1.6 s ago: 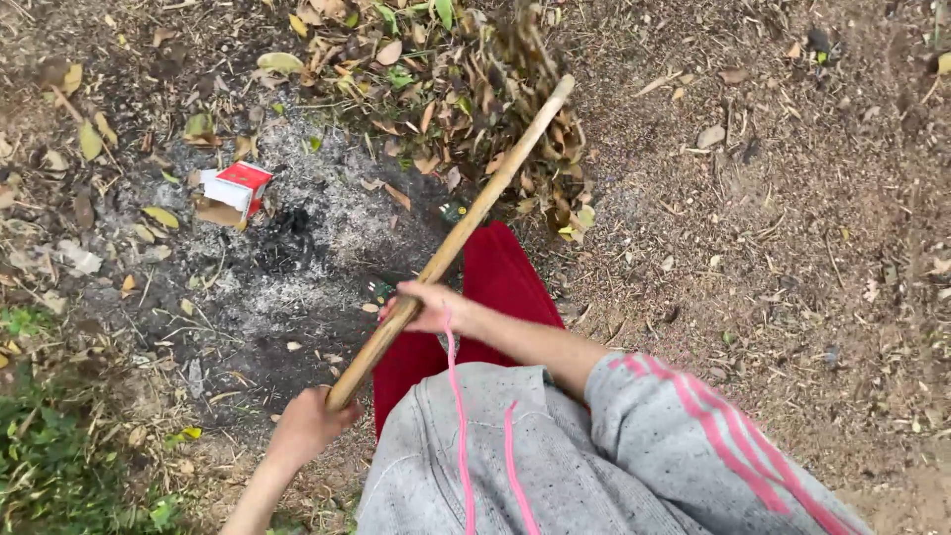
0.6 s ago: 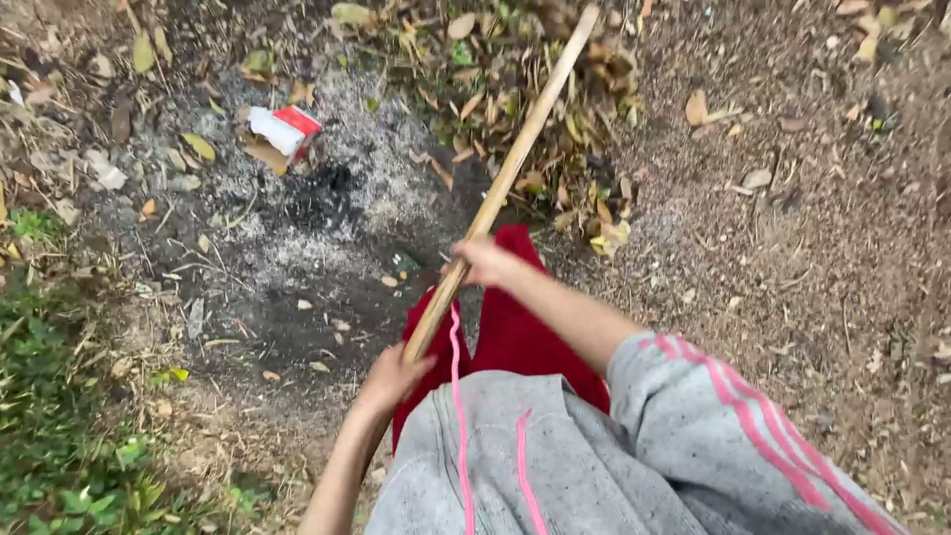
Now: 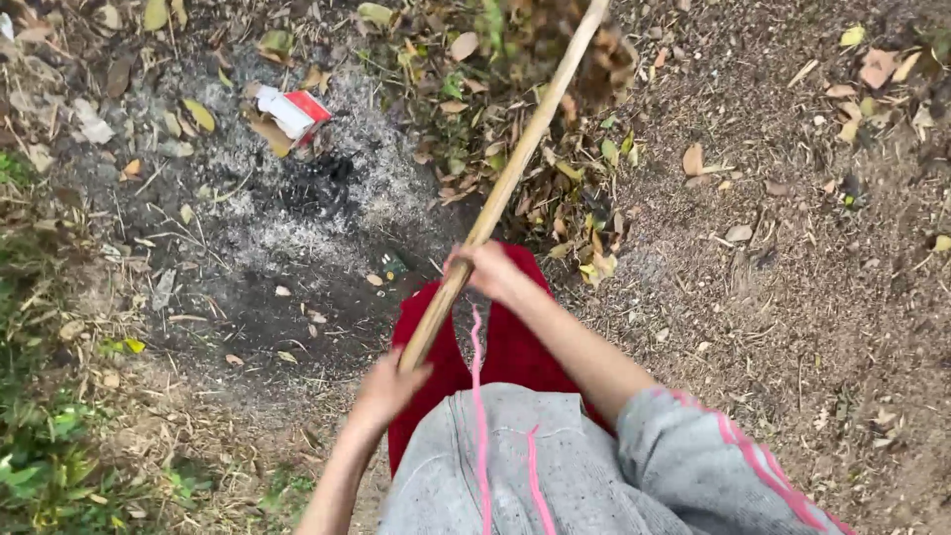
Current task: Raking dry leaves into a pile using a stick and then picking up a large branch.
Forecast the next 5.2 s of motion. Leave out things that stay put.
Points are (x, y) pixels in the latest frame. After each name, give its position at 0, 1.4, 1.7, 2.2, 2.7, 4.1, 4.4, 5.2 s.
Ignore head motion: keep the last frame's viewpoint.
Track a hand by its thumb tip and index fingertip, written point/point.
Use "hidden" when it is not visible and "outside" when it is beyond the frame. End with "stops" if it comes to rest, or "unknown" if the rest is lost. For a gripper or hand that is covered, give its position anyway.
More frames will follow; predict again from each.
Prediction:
wooden rake with long bamboo handle: (501, 193) (436, 202) (468, 217) (403, 303) (531, 244) (596, 301) (470, 328) (624, 268)
pile of dry leaves: (520, 126) (482, 137) (475, 131) (481, 161) (490, 163) (490, 163) (500, 180) (498, 167)
left hand: (434, 366)/(424, 357) (363, 382)/(364, 375) (385, 350)/(382, 343) (288, 480)/(285, 469) (427, 365)/(417, 354) (473, 373)/(472, 372) (307, 431)/(300, 421) (565, 318)/(560, 310)
right hand: (448, 247)/(455, 246) (407, 247)/(421, 242) (441, 241)/(457, 232) (342, 350)/(353, 344) (483, 257)/(490, 254) (553, 295)/(551, 298) (402, 336)/(405, 332) (590, 258)/(601, 256)

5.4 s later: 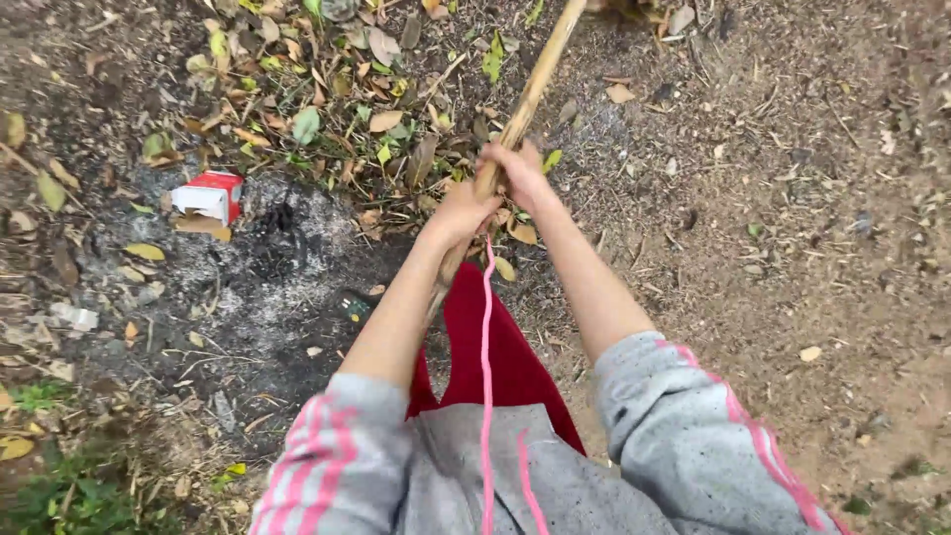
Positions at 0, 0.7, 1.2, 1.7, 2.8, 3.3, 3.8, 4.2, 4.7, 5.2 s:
wooden rake with long bamboo handle: (513, 134) (424, 227) (363, 181) (318, 302) (209, 471) (266, 484) (264, 415) (291, 329) (218, 390) (193, 351)
pile of dry leaves: (349, 119) (351, 130) (330, 138) (326, 161) (344, 172) (344, 172) (344, 172) (338, 183) (307, 228) (297, 204)
left hand: (504, 205)/(499, 206) (403, 440)/(407, 437) (383, 265)/(377, 256) (323, 506)/(323, 481) (227, 413)/(232, 399) (270, 432)/(270, 409) (263, 456)/(257, 450) (271, 452)/(269, 452) outside (174, 516)/(171, 514)
right hand: (458, 146)/(497, 138) (400, 282)/(407, 271) (354, 175)/(381, 123) (296, 394)/(333, 326) (310, 369)/(305, 345) (327, 384)/(322, 364) (250, 372)/(276, 353) (282, 333)/(305, 323) (192, 436)/(231, 415) (166, 405)/(192, 387)

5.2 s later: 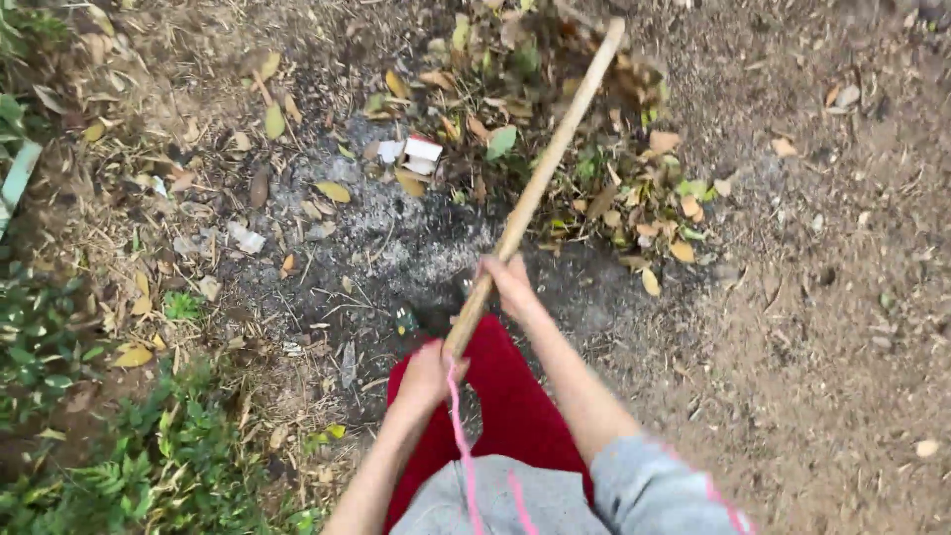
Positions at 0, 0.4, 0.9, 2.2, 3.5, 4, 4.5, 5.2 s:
wooden rake with long bamboo handle: (526, 208) (524, 186) (494, 242) (461, 282) (551, 283) (597, 287) (517, 311) (301, 339)
pile of dry leaves: (565, 134) (574, 137) (560, 153) (540, 171) (567, 175) (536, 176) (538, 178) (504, 184)
small red and white carton: (418, 155) (418, 155) (414, 179) (392, 217) stops
left hand: (465, 365)/(456, 367) (489, 296)/(484, 301) (459, 423)/(452, 413) (440, 503)/(438, 490) (475, 484)/(463, 466) (566, 341)/(557, 326) (415, 411)/(408, 393) (387, 328)/(390, 337)
right hand: (476, 259)/(492, 252) (493, 228)/(501, 217) (453, 327)/(460, 323) (442, 336)/(451, 325) (498, 327)/(506, 326) (609, 250)/(608, 255) (480, 309)/(490, 315) (427, 343)/(451, 291)

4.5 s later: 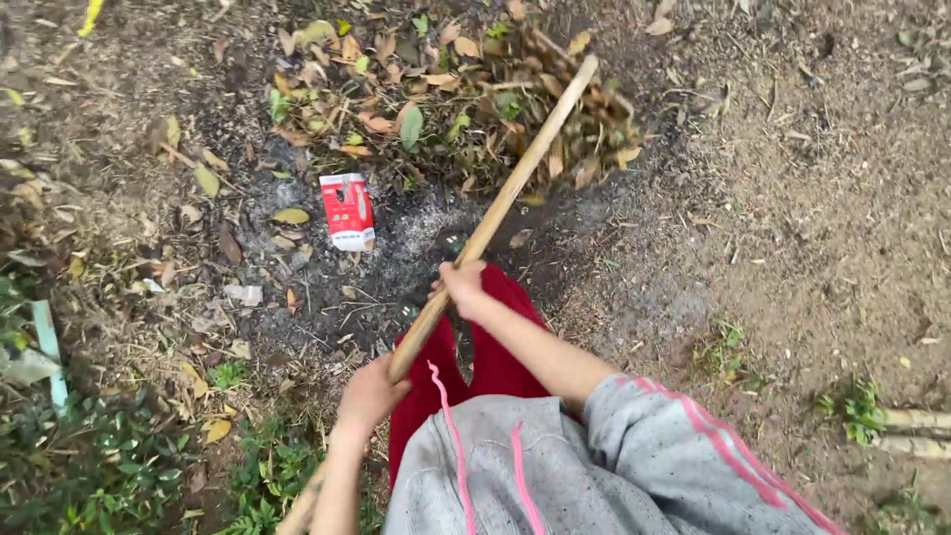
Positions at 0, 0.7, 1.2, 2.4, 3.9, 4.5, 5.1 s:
wooden rake with long bamboo handle: (475, 250) (261, 372) (468, 15) (767, 380) (655, 236) (622, 185) (666, 176)
pile of dry leaves: (453, 107) (450, 146) stops
left hand: (412, 384)/(402, 370) (332, 328)/(342, 333) (389, 342)/(400, 331) (692, 452)/(734, 392) (555, 241)/(550, 235) (666, 182)/(620, 176) (729, 364)/(688, 305)
right hand: (443, 264)/(459, 264) (377, 325)/(373, 268) (482, 132)/(494, 114) (735, 323)/(719, 324) (668, 328)/(672, 307) (685, 402)/(690, 364) (689, 173)/(592, 173)

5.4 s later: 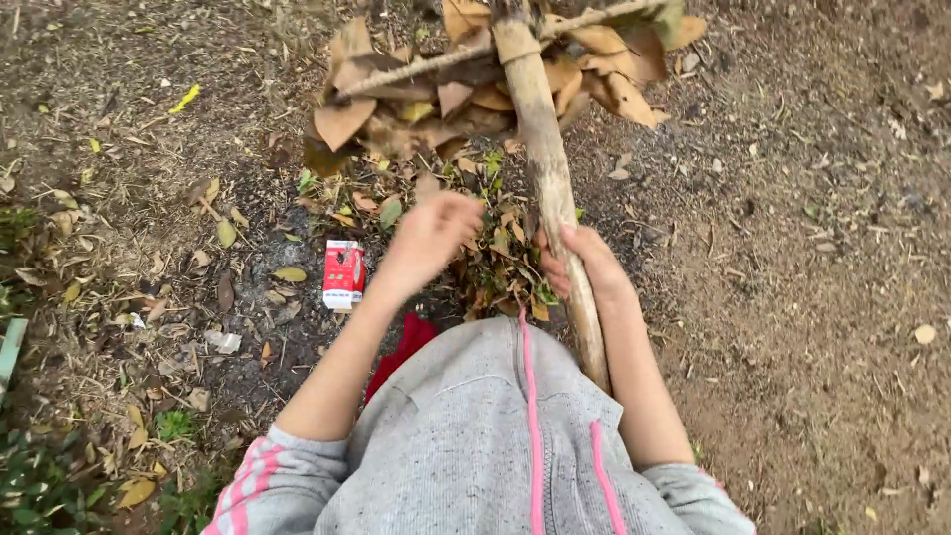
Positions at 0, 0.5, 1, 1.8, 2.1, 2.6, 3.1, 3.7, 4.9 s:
wooden rake with long bamboo handle: (547, 163) (524, 185) (517, 205) (488, 256) (487, 243) (463, 251) (474, 265) (467, 254) (471, 255)
left hand: (482, 210)/(482, 214) (409, 160)/(403, 170) (409, 168)/(404, 180) (410, 191)/(414, 196) (433, 227)/(460, 219) (443, 244)/(446, 242) (435, 255)/(445, 256) (358, 199)/(350, 174) (374, 226)/(379, 192)
right hand: (563, 227)/(542, 241) (524, 276)/(537, 273) (525, 300)/(529, 291) (506, 331)/(517, 318) (512, 319)/(517, 310) (495, 330)/(499, 315) (505, 328)/(512, 319) stops

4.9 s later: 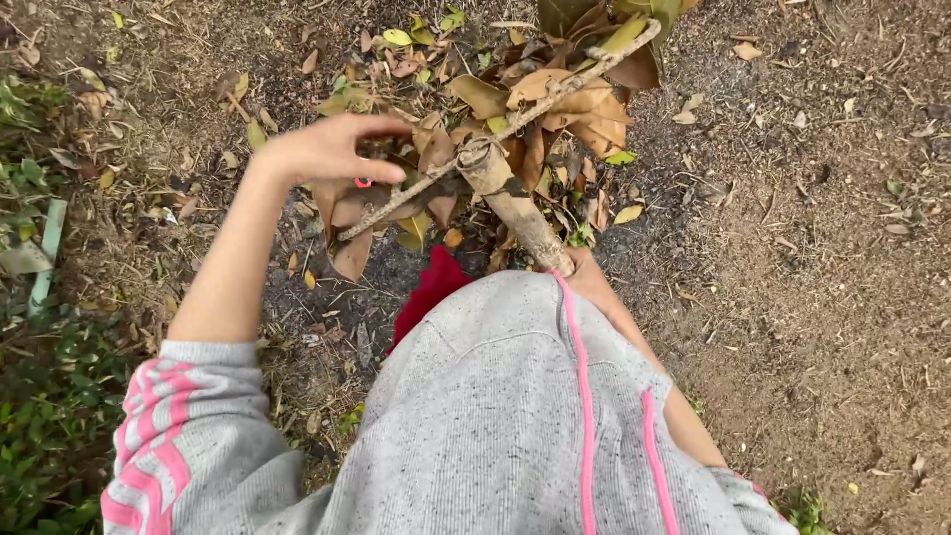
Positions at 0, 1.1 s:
wooden rake with long bamboo handle: (508, 201) (483, 222)
left hand: (407, 167)/(416, 122) (373, 233)/(367, 211)

